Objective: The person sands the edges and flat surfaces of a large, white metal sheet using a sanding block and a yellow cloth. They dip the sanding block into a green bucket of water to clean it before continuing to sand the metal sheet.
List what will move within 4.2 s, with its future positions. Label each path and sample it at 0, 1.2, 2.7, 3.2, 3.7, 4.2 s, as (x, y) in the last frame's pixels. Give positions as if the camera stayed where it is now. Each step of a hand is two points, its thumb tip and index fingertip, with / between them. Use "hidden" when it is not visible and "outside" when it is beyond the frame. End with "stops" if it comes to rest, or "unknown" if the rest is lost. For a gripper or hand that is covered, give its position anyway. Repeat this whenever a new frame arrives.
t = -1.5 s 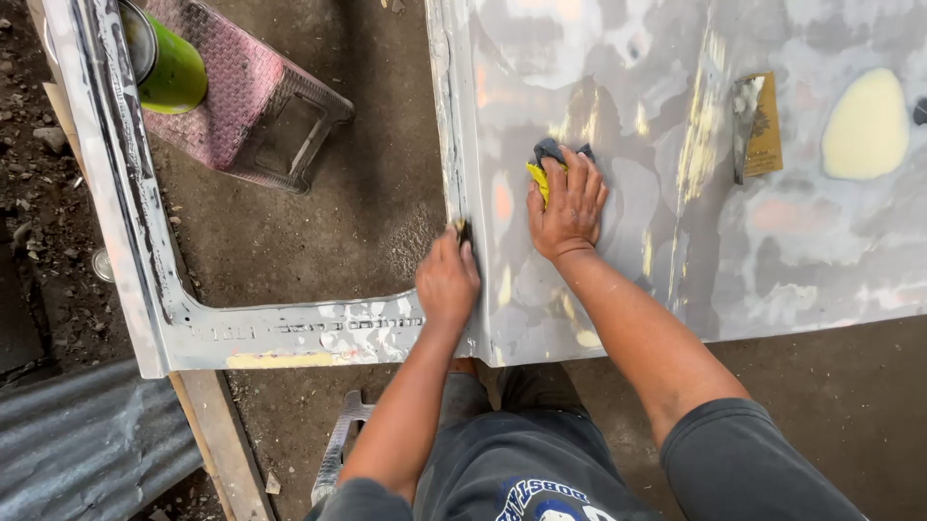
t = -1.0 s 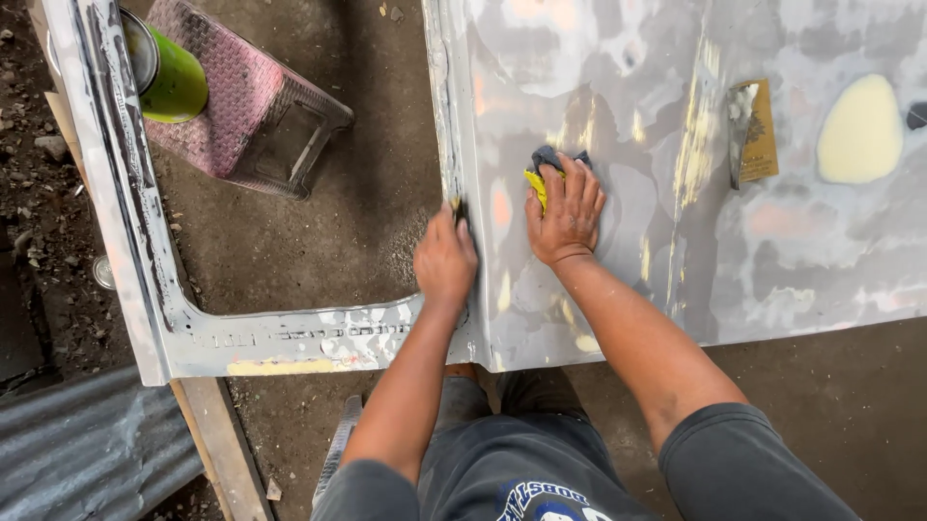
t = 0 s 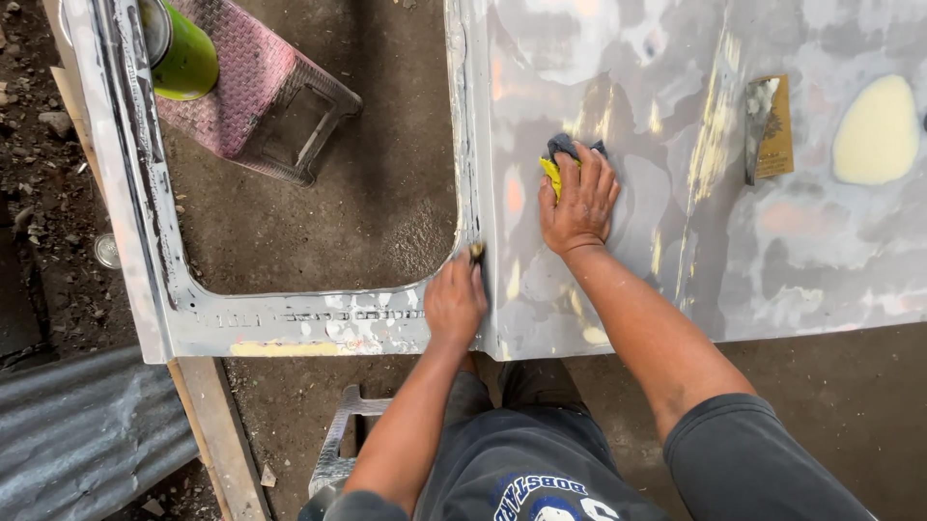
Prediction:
yellow and grey cloth: (565, 155) (566, 154) (468, 166) (560, 125) stops
sanding block wrapped in sandpaper: (475, 255) (470, 174) (471, 248) (474, 254) (474, 199) (469, 177)
left hand: (476, 270)/(463, 249) (474, 191)/(461, 170) (472, 264)/(461, 243) (476, 267)/(464, 246) (476, 213)/(463, 193) (476, 189)/(463, 168)
right hand: (545, 182)/(558, 154) (546, 182)/(558, 152) (465, 202)/(468, 190) (547, 156)/(557, 125) (534, 163)/(557, 120) (533, 162)/(555, 119)

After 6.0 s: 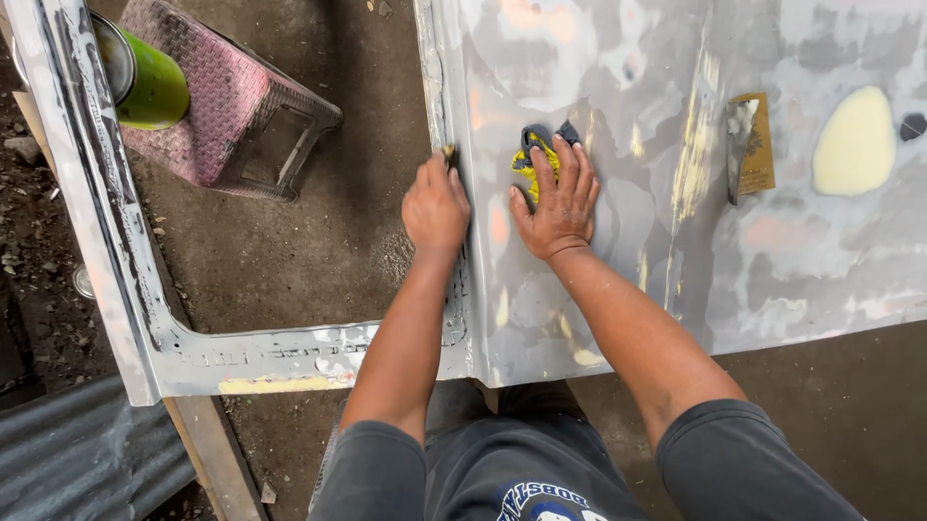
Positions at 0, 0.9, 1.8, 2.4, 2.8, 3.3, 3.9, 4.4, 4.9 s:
yellow and grey cloth: (539, 151) (541, 154) (449, 207) (491, 302) (501, 242) (494, 285) (449, 378) (525, 254) (523, 230)
sanding block wrapped in sandpaper: (449, 158) (453, 221) (449, 287) (421, 321) (418, 320) (405, 325) (373, 348) (399, 338) (462, 327)
left hand: (456, 179)/(441, 158) (459, 235)/(443, 216) (450, 302)/(436, 282) (425, 328)/(409, 311) (422, 329)/(406, 311) (407, 334)/(390, 318) (375, 352)/(359, 339) (406, 344)/(391, 329) (477, 342)/(447, 317)
right hand: (516, 192)/(535, 149) (516, 193)/(536, 149) (461, 239)/(453, 219) (506, 285)/(498, 278) (486, 268)/(482, 232) (464, 322)/(458, 283) (423, 407)/(403, 392) (535, 266)/(534, 240) (521, 245)/(527, 208)

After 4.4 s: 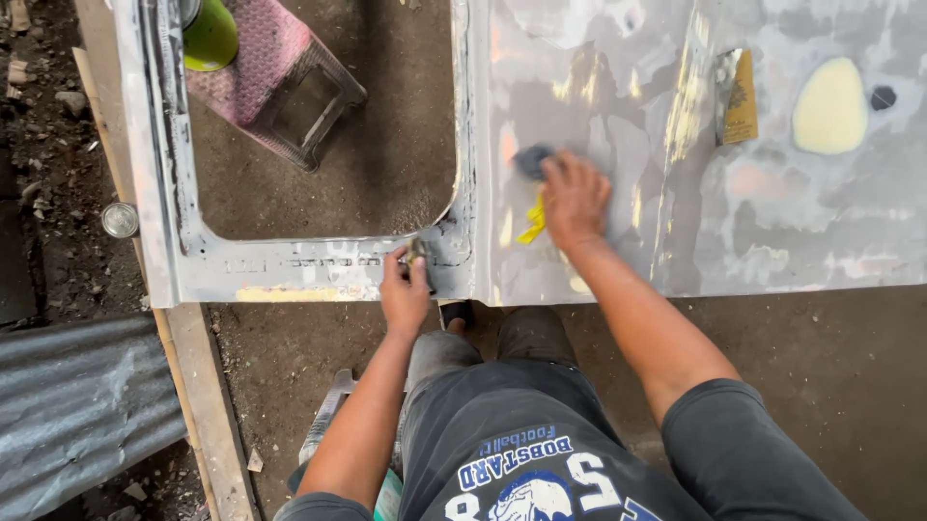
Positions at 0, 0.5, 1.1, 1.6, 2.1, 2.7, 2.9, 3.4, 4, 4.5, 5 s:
yellow and grey cloth: (536, 181) (536, 156) (530, 148) stops
sanding block wrapped in sandpaper: (414, 255) (473, 245) (482, 244) (484, 217) (481, 217) (486, 179) (487, 140) (489, 118) (497, 133) (491, 123) (489, 78)
left hand: (420, 259)/(407, 247) (486, 260)/(460, 235) (491, 264)/(476, 240) (490, 233)/(481, 212) (489, 230)/(480, 209) (492, 195)/(484, 174) (492, 167)/(484, 146) (494, 146)/(485, 124) (498, 148)/(493, 121) (495, 139)/(490, 113) (495, 100)/(492, 73)
right hand: (544, 193)/(544, 167) (533, 170)/(541, 135) stops

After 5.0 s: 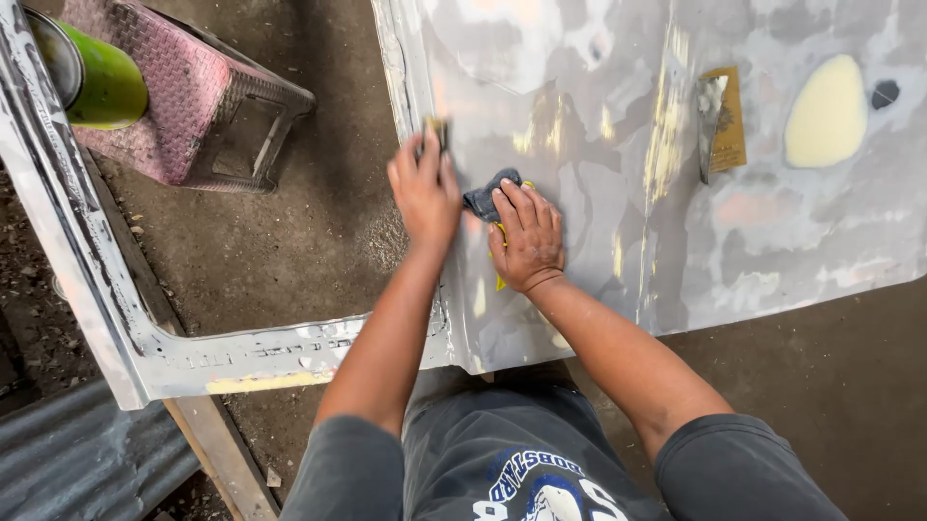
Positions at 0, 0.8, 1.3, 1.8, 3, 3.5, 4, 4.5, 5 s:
yellow and grey cloth: (492, 203) (492, 203) (497, 199) (496, 204) (550, 238) (553, 241) (540, 244) (512, 199) (502, 178)
sanding block wrapped in sandpaper: (436, 133) (456, 104) (461, 170) (464, 231) (489, 335) (485, 286) (481, 253) (476, 241) (471, 202)
left hand: (447, 157)/(438, 127) (446, 140)/(449, 99) (452, 200)/(452, 163) (457, 255)/(458, 221) (468, 368)/(483, 332) (466, 327)/(481, 292) (470, 294)/(479, 260) (463, 286)/(472, 252) (466, 238)/(465, 203)
right hand: (495, 228)/(499, 189) (495, 230)/(498, 191) (495, 230)/(499, 192) (497, 230)/(499, 191) (555, 253)/(559, 220) (550, 259)/(564, 224) (529, 265)/(556, 224) (507, 212)/(519, 170) (508, 192)/(508, 154)

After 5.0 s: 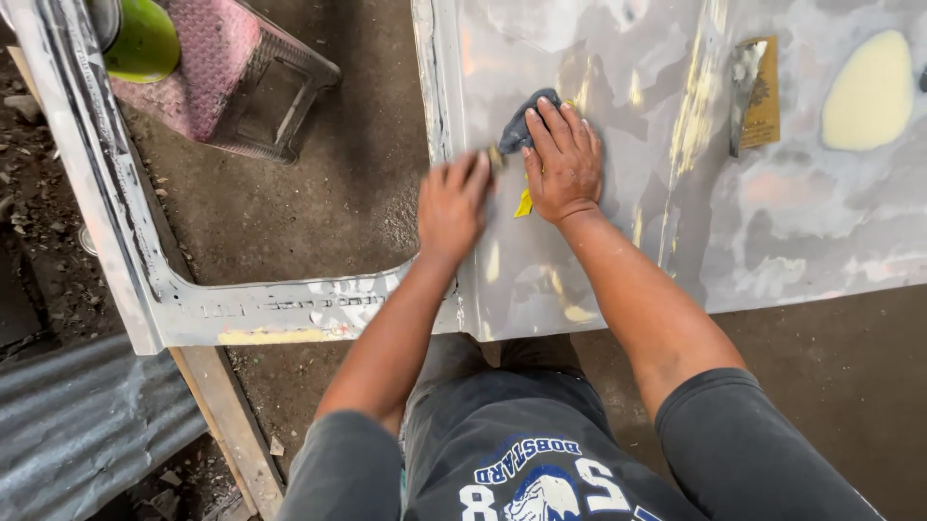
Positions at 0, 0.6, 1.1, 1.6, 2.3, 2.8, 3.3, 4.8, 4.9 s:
yellow and grey cloth: (524, 136) (531, 121) (532, 119) (532, 118) (528, 123) (527, 121) (533, 114) (446, 363) (420, 398)
sanding block wrapped in sandpaper: (491, 159) (491, 87) (489, 125) (492, 141) (484, 15) (487, 83) (493, 112) (436, 396) (422, 421)
left hand: (484, 197)/(485, 159) (476, 132)/(483, 87) (476, 165)/(483, 121) (479, 176)/(483, 136) (467, 76)/(475, 22) (476, 130)/(482, 83) (478, 148)/(485, 105) (435, 403)/(422, 387) (423, 429)/(409, 412)
right hand: (530, 151)/(532, 111) (532, 152)/(535, 109) (531, 152)/(534, 109) (531, 151)/(533, 108) (531, 153)/(534, 109) (531, 154)/(532, 111) (531, 153)/(533, 109) (441, 333)/(435, 330) (416, 357)/(408, 357)

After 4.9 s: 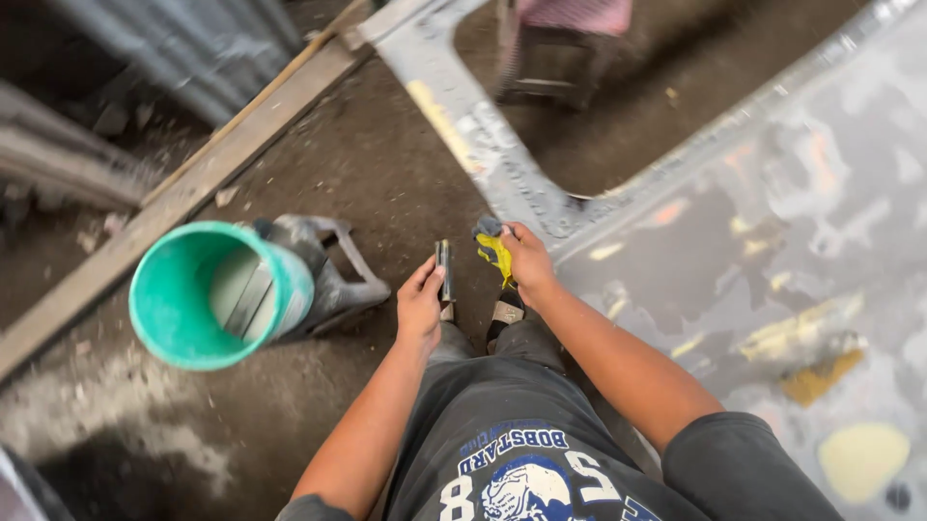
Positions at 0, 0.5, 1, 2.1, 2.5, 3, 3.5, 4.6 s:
yellow and grey cloth: (492, 245) (296, 320) (161, 346) (65, 321) stops
sanding block wrapped in sandpaper: (443, 269) (318, 321) (193, 372) (190, 318) (123, 310) (135, 315) (146, 324) (121, 339)
left hand: (440, 271)/(441, 256) (314, 319)/(308, 297) (190, 378)/(183, 361) (186, 329)/(185, 317) (141, 325)/(134, 319) (128, 334)/(122, 325) (129, 341)/(126, 329) (118, 349)/(108, 349)
right hand: (502, 233)/(493, 230) (301, 305)/(293, 288) (176, 316)/(166, 305) (179, 310)/(172, 305) (125, 314)/(109, 304) (132, 303)/(100, 301) (138, 311)/(126, 302) (157, 311)/(130, 313)

